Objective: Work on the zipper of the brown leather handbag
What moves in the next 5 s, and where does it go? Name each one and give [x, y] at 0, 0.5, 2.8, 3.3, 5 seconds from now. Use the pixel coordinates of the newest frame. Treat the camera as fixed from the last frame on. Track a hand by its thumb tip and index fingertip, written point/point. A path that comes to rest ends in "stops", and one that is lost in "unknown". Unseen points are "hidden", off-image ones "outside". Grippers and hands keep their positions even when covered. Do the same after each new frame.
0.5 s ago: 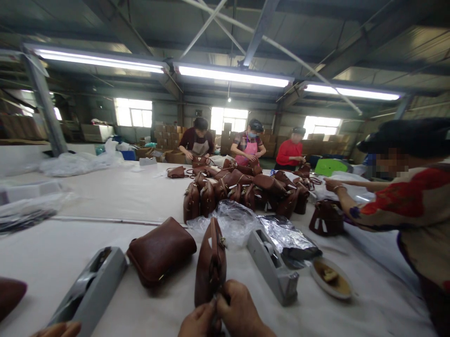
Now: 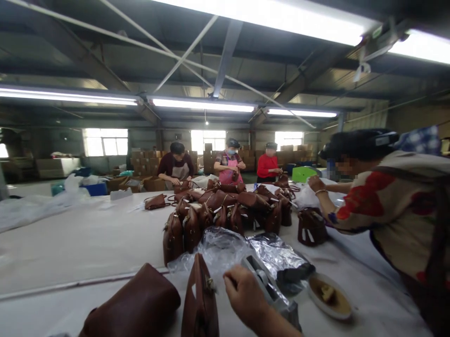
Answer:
brown leather handbag: [200, 303] [201, 286] [199, 327] stops
right hand: [229, 282]/[225, 288] [217, 262]/[212, 262] outside outside outside

